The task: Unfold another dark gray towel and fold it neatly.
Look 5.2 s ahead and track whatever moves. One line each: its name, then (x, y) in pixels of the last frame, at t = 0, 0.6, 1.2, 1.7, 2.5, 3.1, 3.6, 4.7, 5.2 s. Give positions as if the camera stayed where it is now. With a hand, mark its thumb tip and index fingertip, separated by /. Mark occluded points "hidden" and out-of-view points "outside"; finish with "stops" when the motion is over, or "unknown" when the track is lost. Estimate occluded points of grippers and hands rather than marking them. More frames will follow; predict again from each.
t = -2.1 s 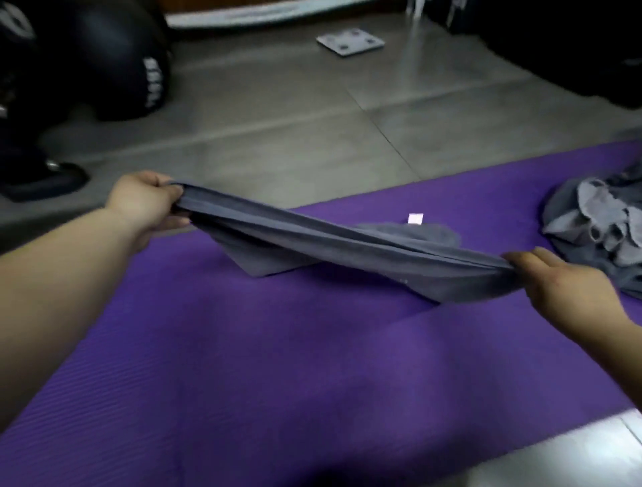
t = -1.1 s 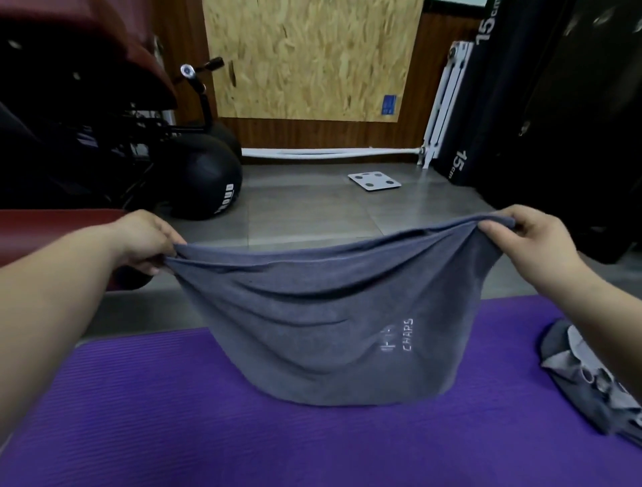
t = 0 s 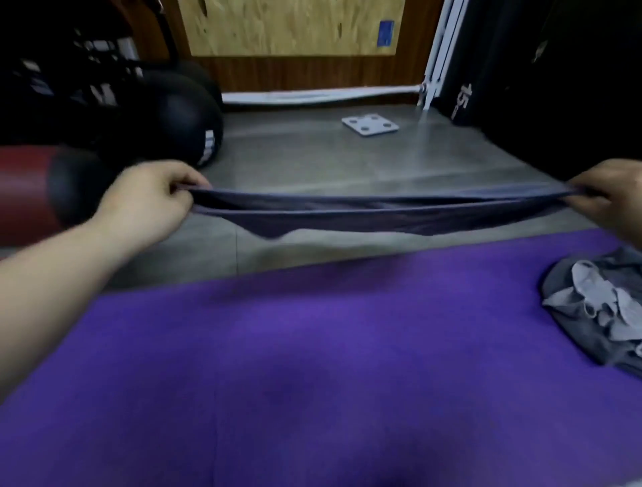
dark gray towel: (371, 214) (357, 409) (355, 415) (354, 382) (299, 422) (294, 408) (290, 406) (328, 414) (327, 416)
left hand: (183, 187)/(209, 184) outside (343, 418)/(342, 419) (449, 388)/(432, 363) (323, 375)/(319, 332) (263, 331)/(266, 327) (254, 322)/(233, 308) (330, 345)/(331, 325) (344, 397)/(349, 362)
right hand: (558, 196)/(569, 199) outside (493, 464)/(498, 471) (445, 453)/(435, 443) outside outside outside outside outside/(381, 454)

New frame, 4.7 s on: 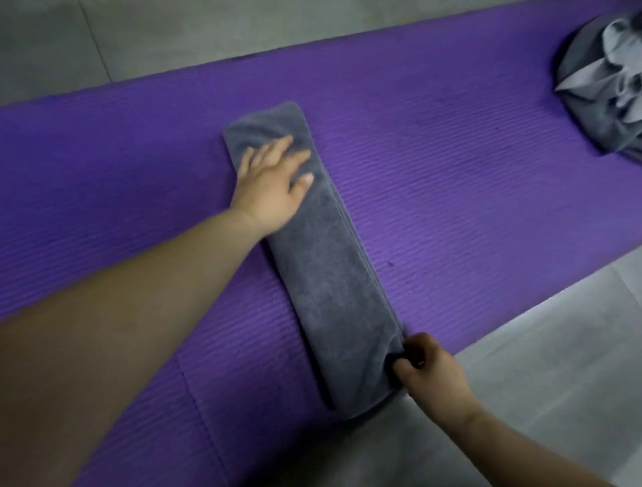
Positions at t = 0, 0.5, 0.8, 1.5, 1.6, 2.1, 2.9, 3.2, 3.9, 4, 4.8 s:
dark gray towel: (321, 261) (318, 263) (316, 254) (327, 250) (335, 259) (339, 231) (324, 217) (322, 219) (332, 274) (329, 281) (309, 232)
left hand: (309, 169)/(304, 140) (337, 236)/(336, 192) (349, 271)/(360, 217) (318, 354)/(329, 311) (322, 353)/(340, 298) (392, 334)/(340, 263) (350, 298)/(346, 233) (304, 349)/(319, 249) (324, 363)/(311, 273) (325, 371)/(313, 283) (278, 208)/(255, 213)
right hand: (390, 355)/(397, 347) (406, 335)/(397, 292) (432, 406)/(377, 337) (390, 342)/(376, 340) (404, 353)/(389, 335) (367, 242)/(364, 237) (350, 243)/(354, 242) (358, 239)/(373, 201) (383, 312)/(363, 270) (378, 318)/(361, 270) (313, 206)/(327, 198)

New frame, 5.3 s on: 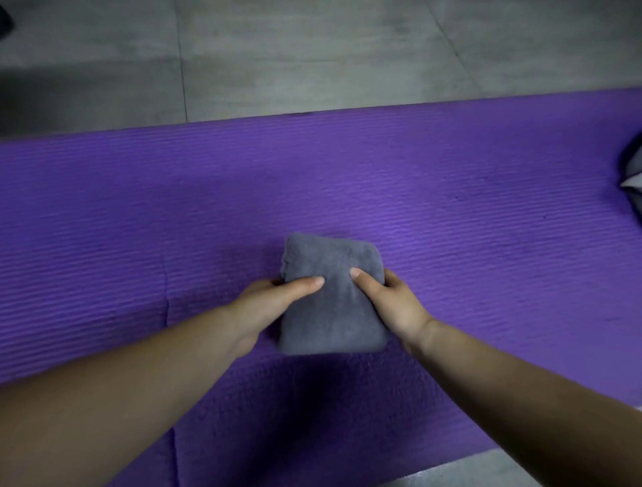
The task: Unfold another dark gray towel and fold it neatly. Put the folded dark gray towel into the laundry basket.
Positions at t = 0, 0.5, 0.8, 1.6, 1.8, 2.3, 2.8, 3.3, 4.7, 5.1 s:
dark gray towel: (332, 296) hidden hidden hidden hidden hidden outside outside outside outside

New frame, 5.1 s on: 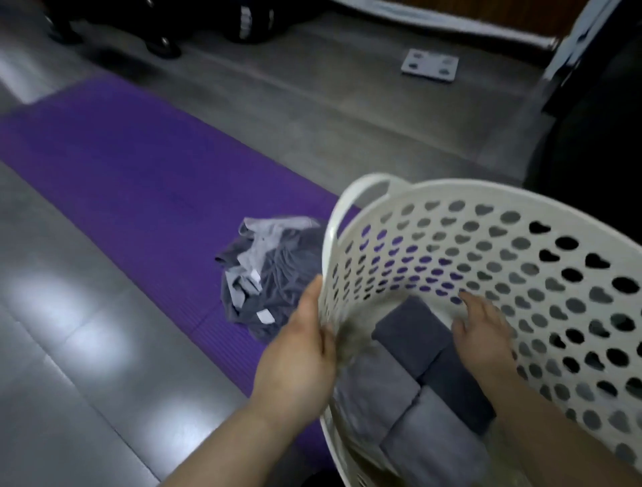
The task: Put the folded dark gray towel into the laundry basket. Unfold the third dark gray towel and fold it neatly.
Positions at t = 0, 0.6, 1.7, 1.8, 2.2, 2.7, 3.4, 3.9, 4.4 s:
left hand: (331, 314)/(325, 259) (179, 265)/(187, 277) unknown
right hand: (457, 314)/(461, 291) (237, 228)/(243, 219) unknown

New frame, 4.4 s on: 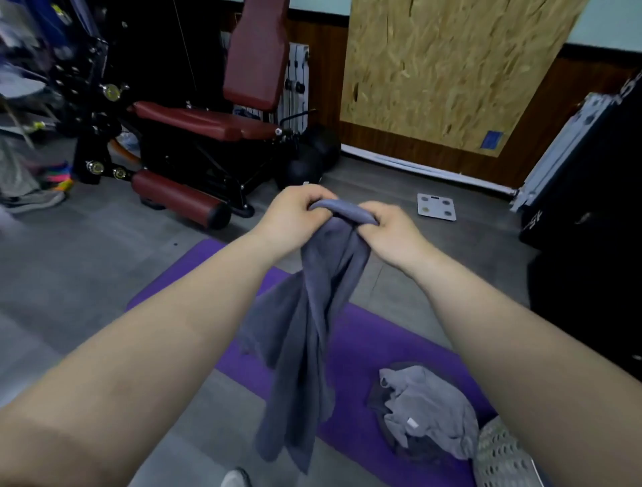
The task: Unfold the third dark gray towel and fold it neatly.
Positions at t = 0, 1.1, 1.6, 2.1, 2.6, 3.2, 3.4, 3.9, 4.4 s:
dark gray towel: (306, 321) (188, 215) (193, 230) (251, 279) (281, 316) (285, 321) (290, 313) (287, 308) (287, 313)
left hand: (323, 207)/(342, 205) (108, 213)/(90, 217) (160, 179)/(156, 181) (223, 250)/(213, 250) (270, 262)/(269, 262) (264, 337)/(272, 336) (273, 322)/(278, 320) (273, 321)/(283, 310) (276, 317)/(275, 321)
right hand: (362, 223)/(342, 220) (232, 152)/(235, 157) (273, 210)/(278, 214) (282, 299)/(286, 296) (318, 308)/(327, 304) (316, 364)/(322, 364) (348, 336)/(357, 336) (331, 354)/(345, 359) (342, 346)/(341, 345)

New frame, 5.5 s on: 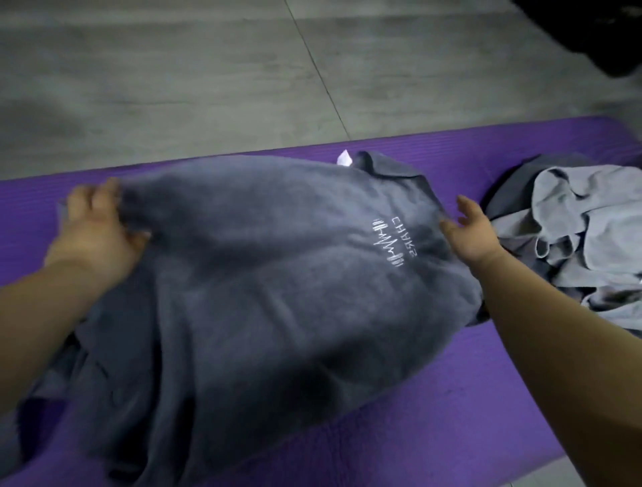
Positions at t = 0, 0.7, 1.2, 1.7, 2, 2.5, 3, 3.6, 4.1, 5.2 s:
dark gray towel: (266, 296) (275, 304) (246, 328) (123, 314) (140, 378) (28, 394) outside (23, 376) outside outside
left hand: (147, 231)/(116, 196) (260, 468)/(281, 444) outside outside outside outside outside outside outside outside
right hand: (439, 220)/(456, 200) (540, 331)/(534, 342) (277, 268)/(285, 239) outside (37, 256)/(15, 263) outside outside outside outside outside

